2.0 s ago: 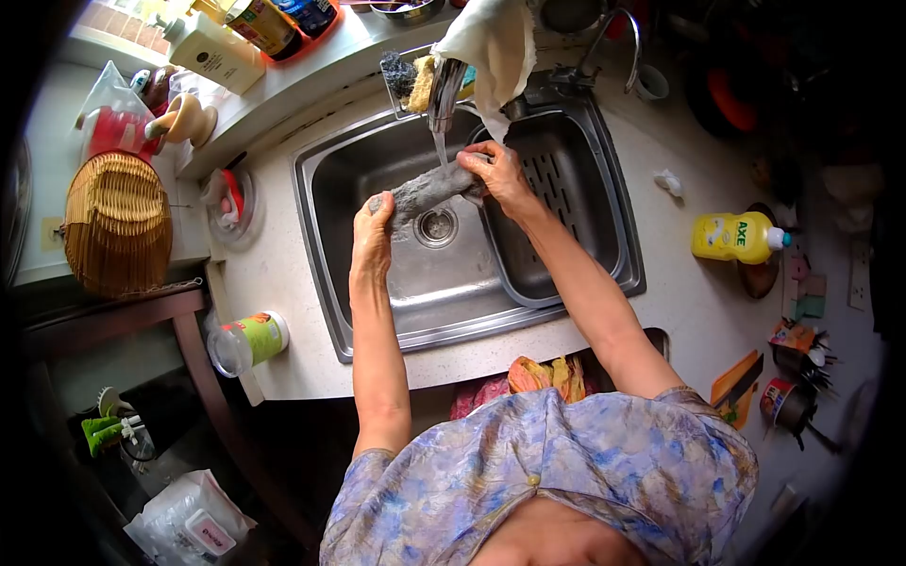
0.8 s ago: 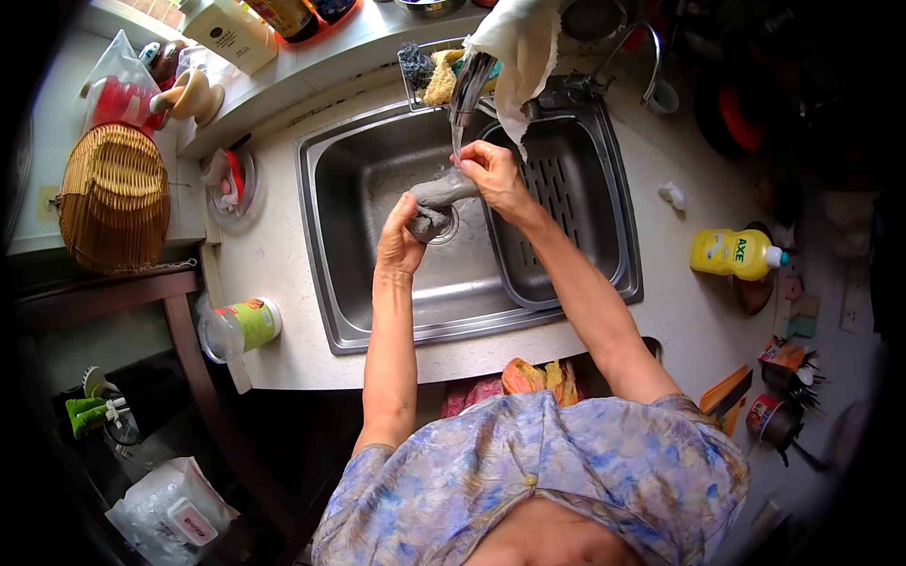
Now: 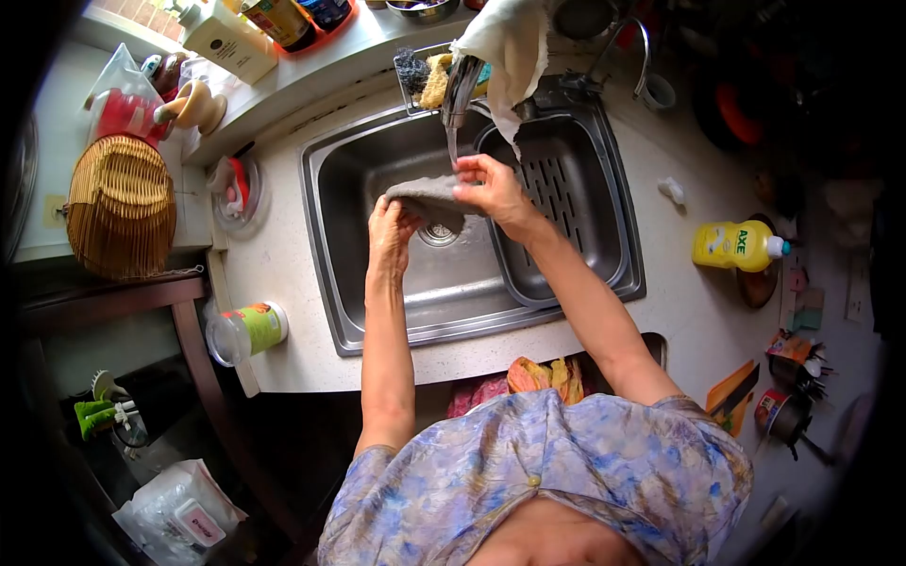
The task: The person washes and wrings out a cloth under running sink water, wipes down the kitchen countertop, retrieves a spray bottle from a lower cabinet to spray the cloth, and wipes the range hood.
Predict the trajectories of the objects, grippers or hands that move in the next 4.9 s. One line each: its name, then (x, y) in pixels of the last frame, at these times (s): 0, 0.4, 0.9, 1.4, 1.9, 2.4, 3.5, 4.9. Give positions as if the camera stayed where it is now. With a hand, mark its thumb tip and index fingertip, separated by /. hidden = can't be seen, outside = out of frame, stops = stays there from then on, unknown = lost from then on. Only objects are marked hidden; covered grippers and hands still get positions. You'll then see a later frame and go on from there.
grey cleaning cloth: (429, 197) (431, 186) (447, 201) (432, 208) (448, 193) (447, 192) (448, 200) (434, 209)
left hand: (404, 197)/(409, 193) (379, 179)/(410, 162) (416, 164)/(437, 172) (414, 176)/(438, 196) (408, 178)/(417, 174) (407, 158)/(435, 161) (400, 168)/(426, 172) (419, 173)/(439, 180)
right hand: (452, 191)/(452, 166) (440, 223)/(436, 177) (432, 216)/(442, 188) (446, 177)/(457, 176) (476, 176)/(466, 179) (438, 204)/(448, 187) (443, 216)/(453, 186) (432, 212)/(435, 193)

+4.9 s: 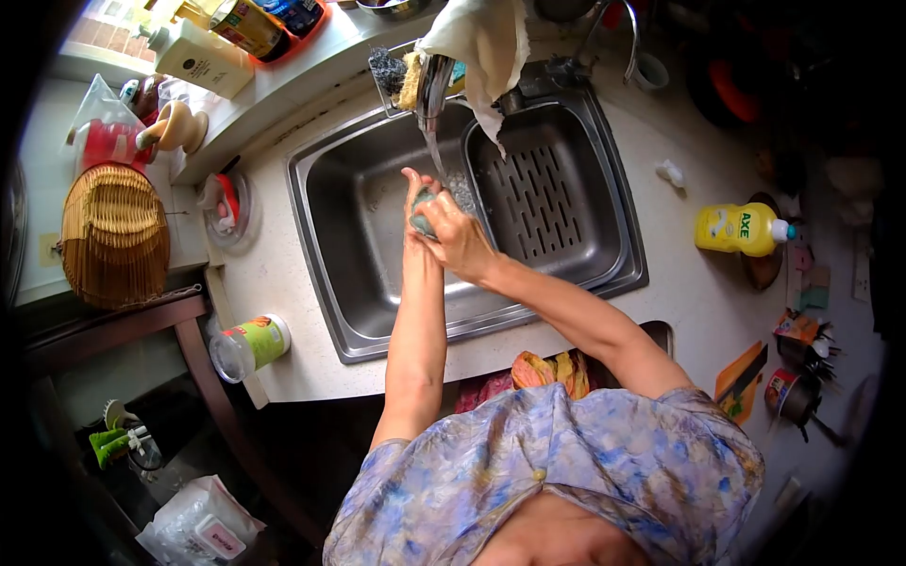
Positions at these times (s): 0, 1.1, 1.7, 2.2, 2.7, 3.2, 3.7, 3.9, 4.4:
grey cleaning cloth: (423, 212) (436, 191) (441, 196) (420, 182) (440, 184) (433, 197) (424, 208) (435, 192) (424, 208)
left hand: (405, 175)/(427, 180) (407, 165)/(431, 176) (413, 152)/(435, 182) (386, 184)/(390, 180) (402, 159)/(420, 157) (400, 175)/(427, 177) (407, 168)/(429, 183) (391, 164)/(414, 185) (405, 168)/(424, 175)
right hand: (419, 216)/(422, 197) (440, 173)/(450, 160) (431, 168)/(443, 176) (440, 169)/(432, 172) (459, 186)/(448, 174) (440, 200)/(439, 191) (417, 203)/(427, 195) (439, 152)/(440, 158) (416, 230)/(422, 212)

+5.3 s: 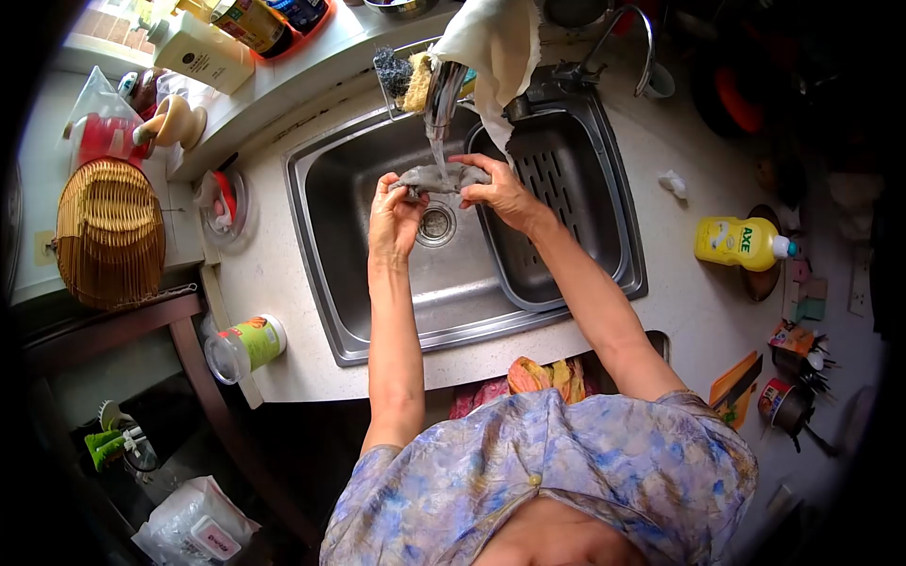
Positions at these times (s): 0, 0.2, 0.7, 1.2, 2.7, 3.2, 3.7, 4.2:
grey cleaning cloth: (439, 178) (436, 187) (443, 203) (441, 204) (428, 191) (437, 177) (441, 175) (432, 216)
left hand: (402, 186)/(395, 176) (397, 177)/(404, 172) (406, 176)/(437, 174) (385, 178)/(418, 196) (402, 173)/(407, 167) (391, 177)/(439, 161) (459, 179)/(453, 173) (467, 226)/(455, 223)
right hand: (458, 188)/(450, 168) (456, 184)/(451, 176) (440, 172)/(448, 174) (452, 165)/(448, 183) (436, 213)/(420, 180) (454, 176)/(448, 156) (547, 139)/(539, 131) (502, 226)/(458, 198)

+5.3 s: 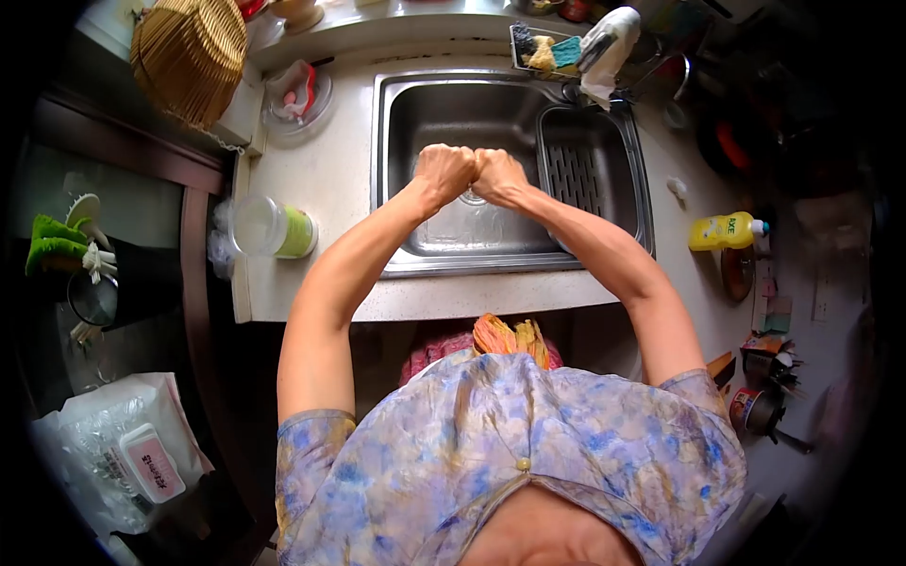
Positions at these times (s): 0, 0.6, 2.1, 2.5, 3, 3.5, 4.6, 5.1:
grey cleaning cloth: (471, 173) (486, 163) (491, 176) (478, 160) (439, 163) (426, 60) (501, 72) (385, 146)
left hand: (466, 161)/(457, 165) (470, 147)/(465, 151) (482, 150)/(479, 145) (444, 156)/(439, 156) (414, 166)/(439, 143) (372, 218)/(382, 216) (305, 259)/(271, 272) (303, 229)/(239, 237)
right hand: (473, 175)/(477, 170) (473, 193)/(499, 183) (512, 168)/(505, 160) (515, 167)/(515, 163) (460, 154)/(439, 161) (402, 79)/(417, 74) (490, 75)/(500, 67) (394, 172)/(385, 148)

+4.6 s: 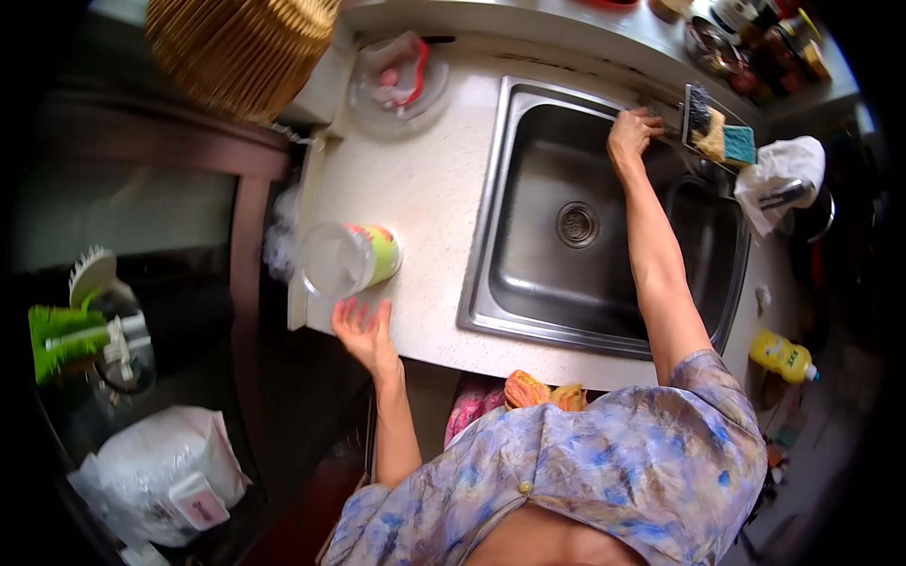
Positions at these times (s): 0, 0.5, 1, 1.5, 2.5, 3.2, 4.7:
grey cleaning cloth: (647, 117) (505, 175) (549, 238) (577, 237) (408, 181) (342, 206) (652, 362)
clear plastic tub with green label: (350, 259) (351, 255) (427, 87) (477, 39) (483, 49) stops
left hand: (389, 303)/(342, 301) (392, 268)/(309, 258) (477, 112)/(387, 76) (515, 50)/(443, 20) (297, 285)/(308, 274) (273, 322)/(280, 314) (507, 356)/(513, 344)
right hand: (635, 117)/(647, 111) (509, 210)/(504, 178) (558, 240)/(554, 220) (586, 244)/(584, 227) (417, 201)/(399, 180) (328, 226)/(324, 198) (637, 368)/(644, 360)

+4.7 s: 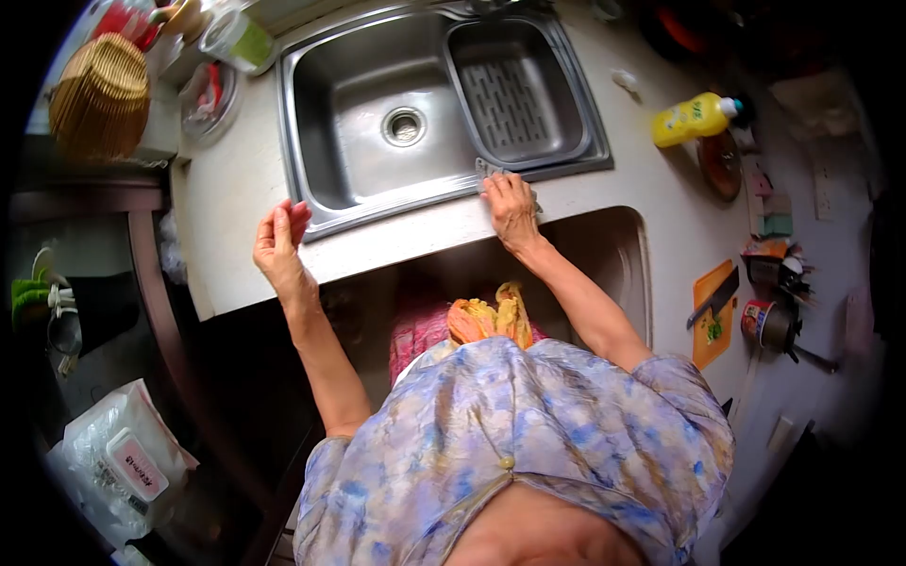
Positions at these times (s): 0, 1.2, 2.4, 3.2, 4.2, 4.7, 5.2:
grey cleaning cloth: (500, 180) (308, 226) (311, 30) (292, 88) (692, 204) (652, 179) (647, 170)
left hand: (278, 210)/(288, 202) (193, 202)/(203, 197) (214, 204)/(224, 203) (211, 190)/(220, 190) (519, 164)/(521, 170) (679, 155)/(661, 100) (629, 87)/(639, 84)
right hand: (487, 194)/(488, 182) (324, 238)/(306, 224) (315, 50)/(293, 36) (273, 109)/(274, 91) (682, 207)/(689, 197) (634, 183)/(639, 170) (632, 183)/(636, 165)

